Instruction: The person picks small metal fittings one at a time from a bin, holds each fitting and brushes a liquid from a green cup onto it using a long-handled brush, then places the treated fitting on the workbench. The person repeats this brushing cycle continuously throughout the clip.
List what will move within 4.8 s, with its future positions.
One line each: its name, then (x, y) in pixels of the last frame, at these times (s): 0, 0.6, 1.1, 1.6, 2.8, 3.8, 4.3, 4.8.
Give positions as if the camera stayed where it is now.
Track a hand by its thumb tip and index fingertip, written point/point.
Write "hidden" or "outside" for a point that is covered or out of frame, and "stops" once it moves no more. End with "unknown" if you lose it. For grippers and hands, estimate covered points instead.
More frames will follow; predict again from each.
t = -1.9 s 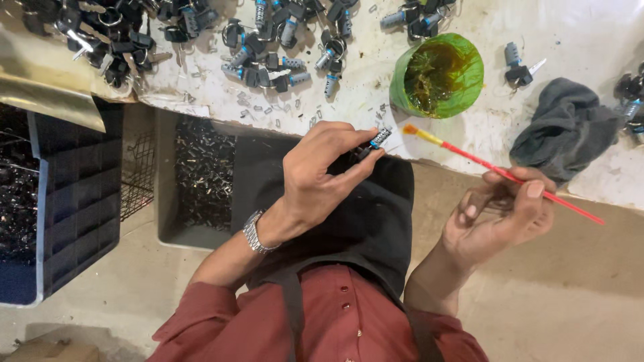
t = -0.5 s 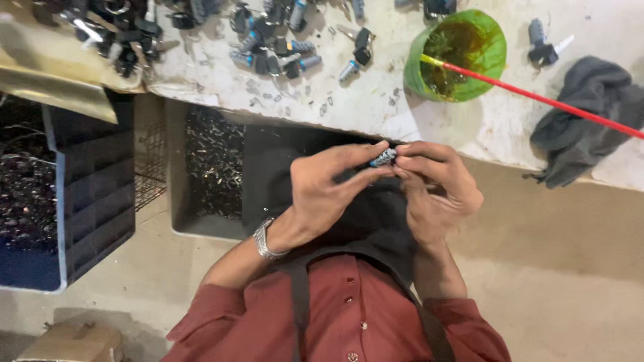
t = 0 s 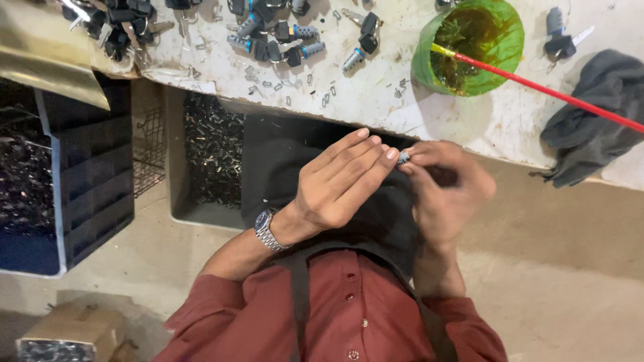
red long-handled brush: (538, 88) (528, 158) (552, 134) (537, 106) (537, 106) (537, 106) (537, 106) (570, 130)
lock cylinder with keys: (401, 157) (380, 127) (340, 136) hidden hidden hidden hidden hidden
lock cylinder with keys: (355, 57) (355, 57) (355, 57) (355, 57) (403, 153) hidden hidden hidden
lock cylinder with keys: (309, 50) (309, 50) (309, 50) (309, 50) (309, 50) (342, 115) (397, 162) (377, 140)
left hand: (386, 165)/(391, 148) (379, 143)/(370, 116) (333, 143)/(323, 124) (352, 67)/(344, 49) (389, 169)/(390, 144) (339, 126)/(342, 101) (386, 170)/(389, 152) (376, 155)/(372, 126)
right hand: (404, 162)/(418, 160) (570, 168)/(540, 162) (581, 167)/(557, 151) (394, 153)/(407, 124) (414, 151)/(427, 150) (404, 159)/(413, 154) (399, 164)/(414, 162) (603, 161)/(569, 148)

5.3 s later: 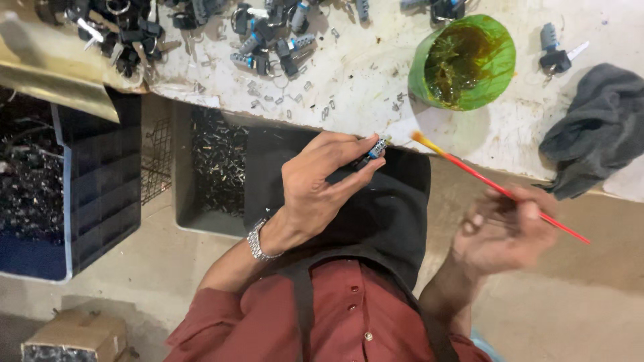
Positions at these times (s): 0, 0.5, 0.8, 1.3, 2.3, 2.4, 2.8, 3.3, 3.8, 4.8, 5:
red long-handled brush: (500, 188) (535, 124) (535, 124) (535, 124) (535, 124) (535, 133) (478, 180) (533, 135) (524, 128) stops
lock cylinder with keys: (299, 42) (299, 42) (287, 50) (383, 161) (367, 165) (372, 162) (371, 153) (301, 154) hidden hidden hidden
lock cylinder with keys: (245, 60) (245, 60) (245, 60) (245, 60) (245, 60) (245, 60) (245, 60) (245, 60) (237, 73) (306, 142) (313, 136)
left hand: (376, 165)/(371, 137) (307, 121)/(300, 88) (304, 80)/(304, 50) (380, 168)/(371, 146) (362, 166)/(378, 165) (355, 158)/(375, 162) (355, 144)/(377, 146) (286, 145)/(304, 144) (252, 91)/(256, 66) (319, 156)/(328, 132) (321, 148)/(333, 116)
right hand: (547, 207)/(525, 197) (448, 132)/(458, 127) (365, 154)/(380, 112) (408, 170)/(411, 167) (511, 144)/(530, 134) (547, 140)/(548, 131) (519, 194)/(498, 186) (555, 173)/(541, 153) (364, 150)/(393, 106) (368, 155)/(390, 109) (385, 151)/(397, 137)

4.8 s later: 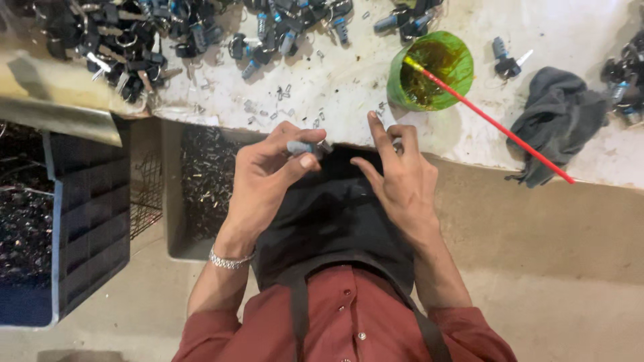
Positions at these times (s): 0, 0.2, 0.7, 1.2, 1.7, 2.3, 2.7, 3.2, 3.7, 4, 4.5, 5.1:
red long-handled brush: (489, 120) (489, 120) (489, 120) (489, 120) (489, 120) (471, 171) (515, 147) (498, 116) stops
lock cylinder with keys: (302, 148) (308, 142) (372, 172) (382, 174) (389, 177) (368, 146) (341, 151) hidden hidden hidden hidden hidden
lock cylinder with keys: hidden hidden hidden hidden hidden hidden hidden hidden (307, 142) (358, 149) (363, 156) (359, 151)
left hand: (315, 160)/(321, 138) (316, 153)/(324, 124) (357, 170)/(373, 168) (362, 170)/(378, 179) (379, 190)/(383, 174) (364, 164)/(356, 140) (334, 160)/(324, 141) (298, 49)/(282, 23) (312, 138)/(312, 123) (356, 162)/(356, 137) (367, 169)/(358, 145) (358, 163)/(353, 139)
right hand: (357, 162)/(374, 118) (373, 156)/(382, 142) (402, 172)/(405, 166) (394, 171)/(401, 171) (395, 184)/(406, 170) (527, 182)/(500, 180) (563, 182)/(537, 162) (404, 151)/(408, 145) (395, 137)/(404, 124) (402, 148)/(406, 143) (399, 136)/(401, 132) (395, 160)/(399, 150)

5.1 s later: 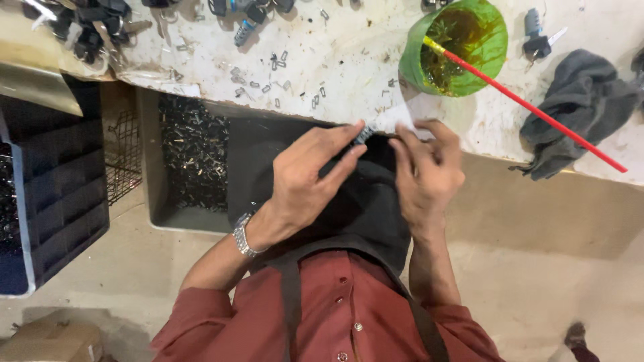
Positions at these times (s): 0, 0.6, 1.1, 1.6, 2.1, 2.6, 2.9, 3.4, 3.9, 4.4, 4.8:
red long-handled brush: (524, 105) (524, 105) (524, 105) (547, 129) (502, 153) (533, 125) (527, 98) (527, 98) (527, 98) (527, 98) (507, 105)
lock cylinder with keys: (362, 136) (379, 154) (383, 153) (369, 152) (366, 133) (302, 130) hidden hidden hidden hidden hidden
lock cylinder with keys: (245, 31) (245, 31) (245, 31) (245, 31) (245, 31) (245, 31) (238, 28) (249, 118) (378, 157) (387, 156) (351, 129)
left hand: (359, 148)/(356, 121) (375, 168)/(374, 143) (376, 170)/(376, 150) (364, 162)/(361, 135) (362, 147)/(355, 120) (300, 139)/(293, 121) (257, 71)/(232, 38) (264, 130)/(245, 114) (370, 170)/(366, 149) (367, 167)/(372, 156) (344, 140)/(339, 118)
right hand: (398, 144)/(404, 134) (407, 155)/(411, 151) (392, 157)/(401, 156) (549, 125)/(538, 115) (543, 165)/(514, 160) (567, 155)/(548, 139) (453, 120)/(453, 125) (372, 141)/(384, 115) (391, 157)/(398, 155) (395, 153)/(407, 152) (560, 149)/(533, 131)

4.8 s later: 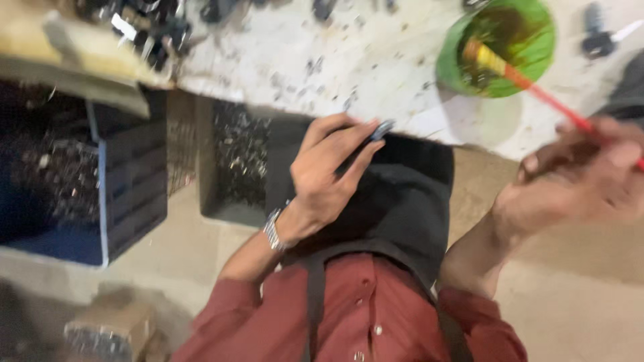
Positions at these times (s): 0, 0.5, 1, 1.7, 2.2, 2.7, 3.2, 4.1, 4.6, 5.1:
red long-handled brush: (558, 108) (550, 167) (562, 104) (562, 104) (562, 104) (562, 104) (562, 104) (576, 112) (511, 171) (545, 104)
lock cylinder with keys: hidden hidden hidden (338, 100) (410, 162) (418, 157) (416, 168) (399, 147) (399, 136) hidden
left hand: (376, 143)/(370, 121) (381, 147)/(372, 125) (339, 35)/(308, 6) (349, 97)/(345, 67) (403, 173)/(400, 152) (399, 172)/(407, 155) (405, 181)/(405, 159) (393, 164)/(393, 136) (391, 150)/(387, 126) (290, 129)/(278, 107)
right hand: (625, 157)/(593, 136) (597, 193)/(567, 177) (440, 138)/(456, 129) (431, 157)/(432, 151) (422, 162)/(436, 159) (421, 163)/(436, 161) (427, 168)/(441, 164) (550, 134)/(532, 133) (546, 186)/(526, 178) (542, 126)/(560, 119)

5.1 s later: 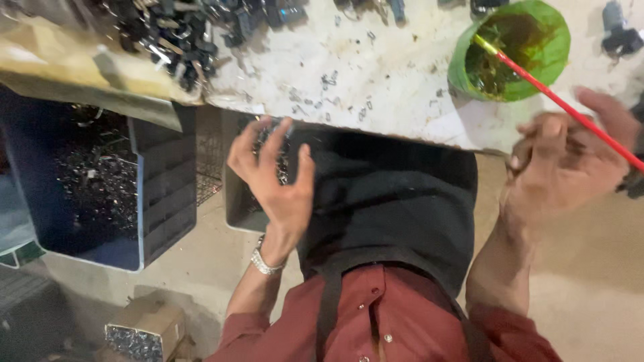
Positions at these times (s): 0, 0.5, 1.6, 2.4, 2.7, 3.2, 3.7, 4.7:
red long-handled brush: (563, 106) (582, 120) (582, 120) (626, 148) (555, 168) (538, 181) (593, 109) (593, 109)
lock cylinder with keys: (288, 14) (284, 19) (434, 165) (408, 143) (420, 136) (421, 136) hidden hidden
left hand: (307, 140)/(296, 119) (290, 59)/(295, 32) (424, 171)/(419, 160) (407, 155)/(398, 131) (418, 150)/(410, 128) (422, 149)/(413, 127) (357, 109)/(366, 87) (432, 178)/(426, 162)
right hand: (566, 127)/(585, 120) (423, 147)/(443, 114) (440, 171)/(456, 168) outside/(630, 159) (632, 198)/(589, 190) (609, 210)/(586, 199) (543, 131)/(556, 125) (454, 163)/(465, 160)

